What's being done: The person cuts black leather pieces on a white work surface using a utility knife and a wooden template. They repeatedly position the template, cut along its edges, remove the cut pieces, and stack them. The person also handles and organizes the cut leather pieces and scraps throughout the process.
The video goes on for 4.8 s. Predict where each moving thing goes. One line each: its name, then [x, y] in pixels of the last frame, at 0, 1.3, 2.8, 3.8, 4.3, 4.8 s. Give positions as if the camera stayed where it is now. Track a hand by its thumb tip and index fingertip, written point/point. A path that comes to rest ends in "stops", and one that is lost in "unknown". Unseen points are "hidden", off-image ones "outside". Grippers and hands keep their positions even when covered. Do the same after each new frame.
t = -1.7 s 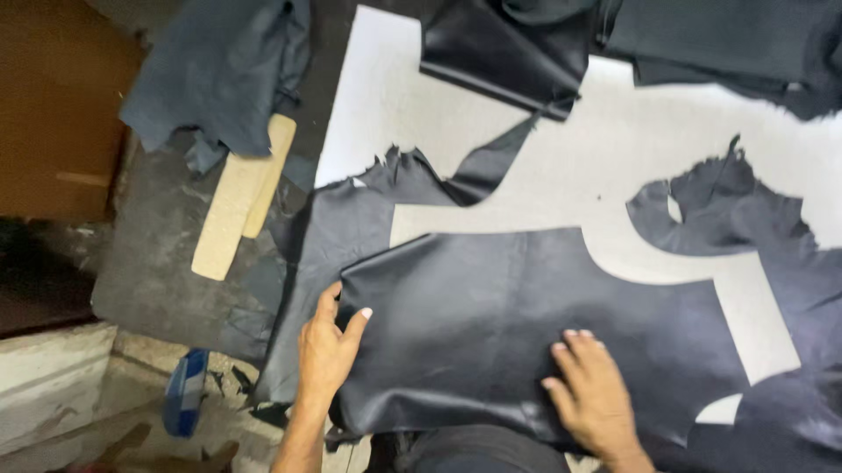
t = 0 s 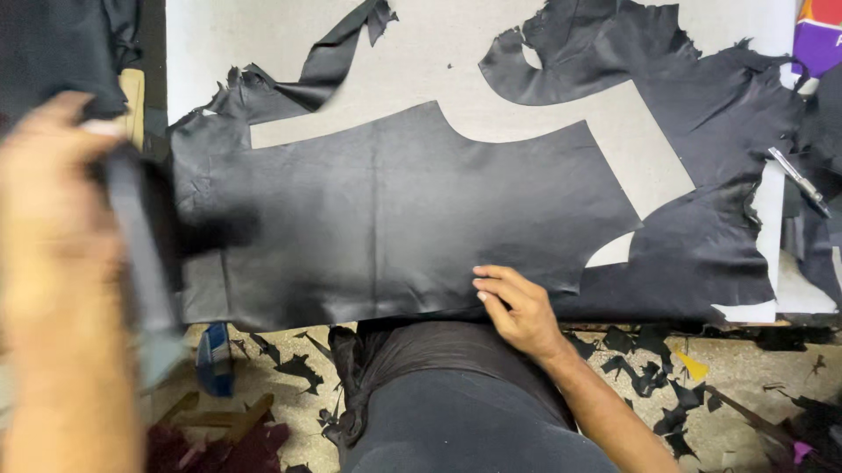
glossy black leather panel: [421, 221] [421, 221] [525, 179] outside outside hidden
matte dark leather panel: [145, 243] [406, 214] [506, 186] outside outside outside
left hand: [75, 107]/[28, 69] [361, 240]/[346, 192] [542, 203]/[520, 173] outside outside [498, 198]/[498, 184]
right hand: [482, 291]/[477, 281] [598, 203]/[598, 196] [615, 183]/[606, 179] [599, 123]/[599, 115] [599, 135]/[599, 128] [590, 129]/[590, 120]

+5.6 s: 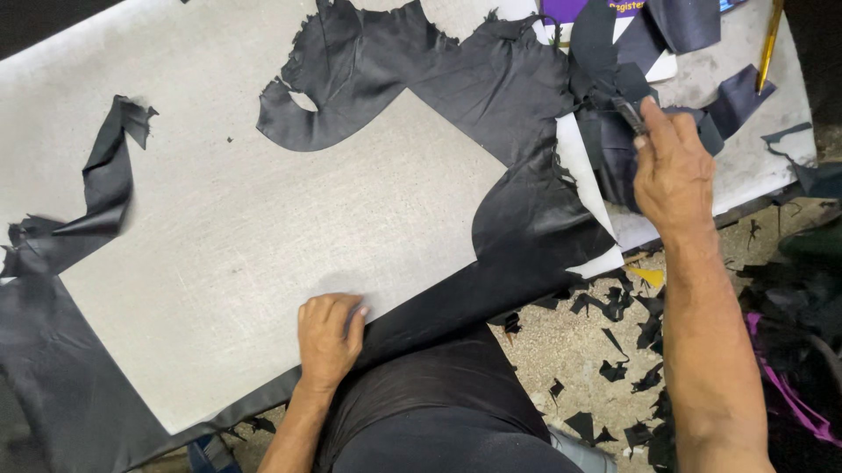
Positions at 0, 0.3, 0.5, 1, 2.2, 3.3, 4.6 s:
large black leather hide remnant: [59, 374] [59, 374] [59, 374] [59, 374] [519, 261] [95, 385] [59, 371]
ragged black leather offcut: [428, 79] [428, 79] [428, 79] [428, 79] outside hidden hidden
silver utility knife: [631, 116] [542, 166] [549, 155] [592, 138] hidden hidden [438, 66]
left hand: [365, 308]/[359, 300] [491, 258]/[491, 225] [497, 253]/[496, 213] [493, 250]/[493, 213] [485, 246]/[490, 212] [400, 310]/[399, 290] [23, 317]/outside
right hand: [646, 143]/[645, 111] [557, 178]/[532, 165] [567, 163]/[541, 146] [598, 152]/[596, 121] outside [414, 278]/[408, 251] [364, 214]/[369, 180]

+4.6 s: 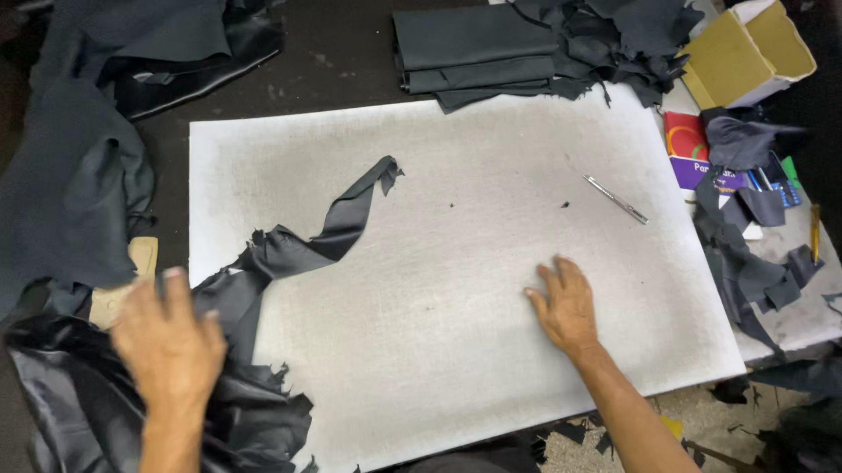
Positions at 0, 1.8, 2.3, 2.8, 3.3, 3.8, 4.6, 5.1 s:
matte dark leather panel: [474, 35] [490, 50] [495, 66] [495, 79] [484, 70] hidden hidden hidden
large black leather hide remnant: [171, 388] [176, 339] stops
stack of cut leather pieces: [480, 76] [489, 87] [493, 87] [494, 90] [482, 79] [342, 99] [326, 141] [335, 141]
left hand: [216, 316]/[179, 277] [464, 36]/[447, 33] [470, 65]/[444, 52] [471, 76]/[455, 50] [467, 69]/[470, 30] [340, 139]/[343, 118] [323, 169]/[329, 145] [426, 224]/[410, 177]
right hand: [522, 296]/[533, 270] [549, 335]/[565, 313] [550, 335]/[565, 314] [544, 330]/[559, 309] [546, 308]/[557, 286] [548, 300]/[558, 278] [548, 297]/[559, 274] [545, 278]/[549, 254]

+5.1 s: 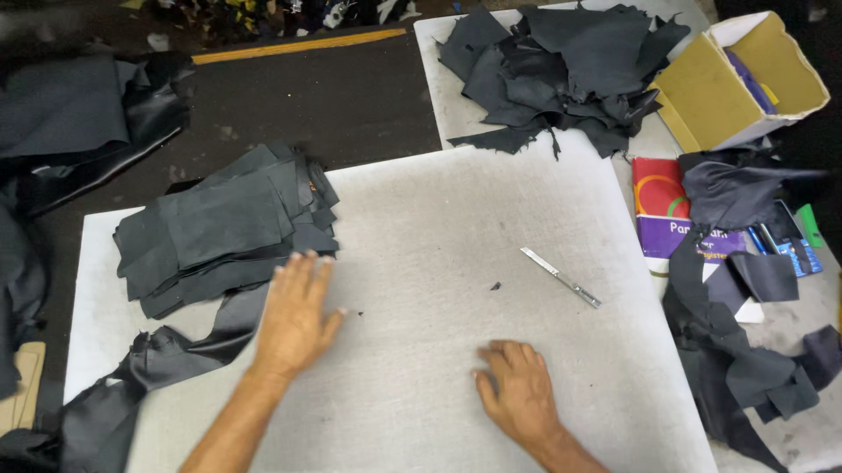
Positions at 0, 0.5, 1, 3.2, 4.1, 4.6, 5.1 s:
grey suede-side leather hide: [16, 296] hidden hidden hidden hidden outside outside
bunch of dark leather scraps: [559, 72] [564, 64] hidden hidden hidden [522, 102] [522, 102]
left hand: [339, 308]/[320, 257] [404, 326]/[366, 286] [408, 327]/[369, 287] unknown
right hand: [479, 366]/[486, 337] [541, 118]/[556, 65] unknown

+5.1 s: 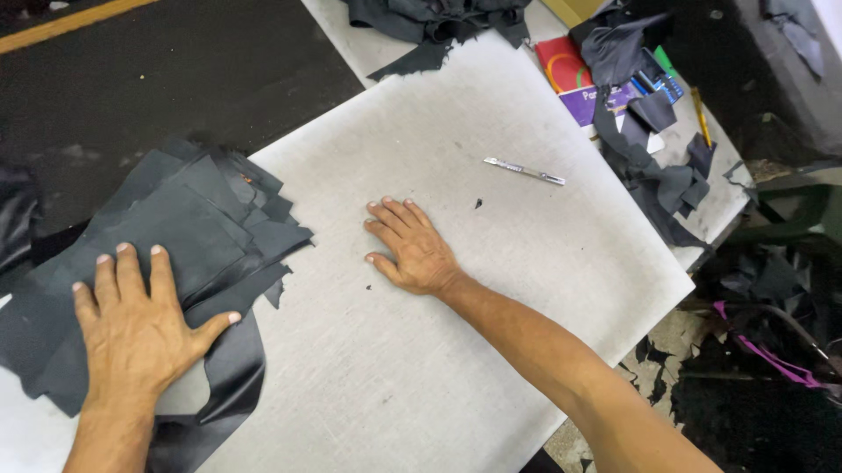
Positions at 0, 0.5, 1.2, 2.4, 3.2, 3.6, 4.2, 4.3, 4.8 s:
matte dark leather panel: hidden hidden hidden [322, 384] [344, 348] [487, 279] [480, 279] stops
stack of cut leather pieces: [158, 269] [148, 235] [151, 230] [336, 416] [359, 441] stops
folded leather piece with orange mark: hidden hidden hidden hidden hidden [340, 391] [280, 454] outside outside
left hand: [230, 312]/[154, 250] [166, 253]/[141, 244] [119, 262]/[99, 226] [387, 390]/[325, 406] [375, 401]/[351, 370] [518, 335]/[490, 315] outside outside outside
right hand: [371, 258]/[369, 224] [375, 252]/[373, 220] [362, 251]/[359, 216] [542, 193]/[541, 181] [526, 254]/[525, 243] [520, 279]/[519, 242] [515, 281]/[515, 247] stops

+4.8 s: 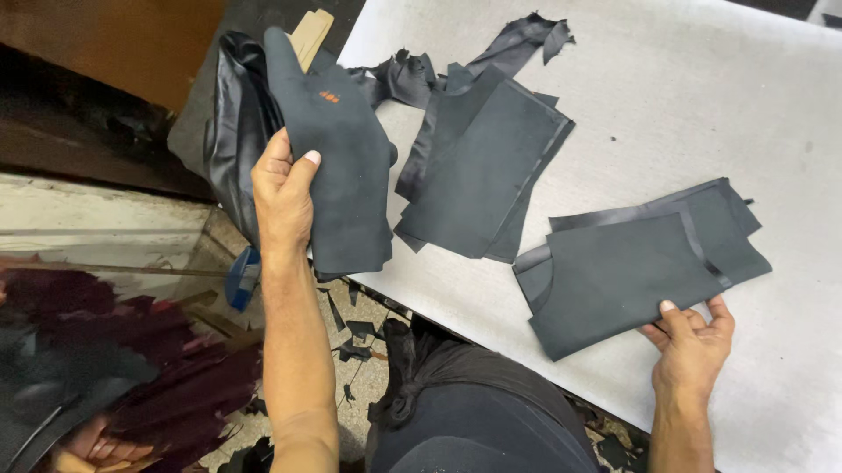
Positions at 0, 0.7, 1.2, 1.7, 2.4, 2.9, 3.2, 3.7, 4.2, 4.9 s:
matte dark leather panel: [645, 272] [680, 279] hidden hidden hidden hidden hidden hidden hidden hidden
stack of cut leather pieces: [484, 164] [484, 164] [484, 164] [478, 158] [471, 148] [477, 143] [496, 154] [492, 159] [484, 150] [495, 164]
folded leather piece with orange mark: [339, 164] [652, 226] [640, 263] [660, 273] [671, 294] [673, 304] [675, 310] [628, 275] [592, 183] [506, 193]
left hand: [314, 156]/[314, 121] [600, 300]/[629, 257] [600, 367]/[617, 299] [463, 202]/[447, 174] [496, 194]/[496, 188] [473, 186]/[454, 169] [498, 205]/[502, 194] [497, 193]/[487, 163] [460, 143]/[495, 159] [475, 188]/[473, 164]
right hand: [667, 304]/[707, 294] [659, 304]/[697, 291] [665, 299]/[699, 292] [677, 296]/[724, 298] [674, 302]/[748, 309] [675, 311]/[746, 320] [677, 319]/[747, 328] [634, 229]/[691, 223] [617, 210]/[654, 147] [674, 264]/[709, 261]

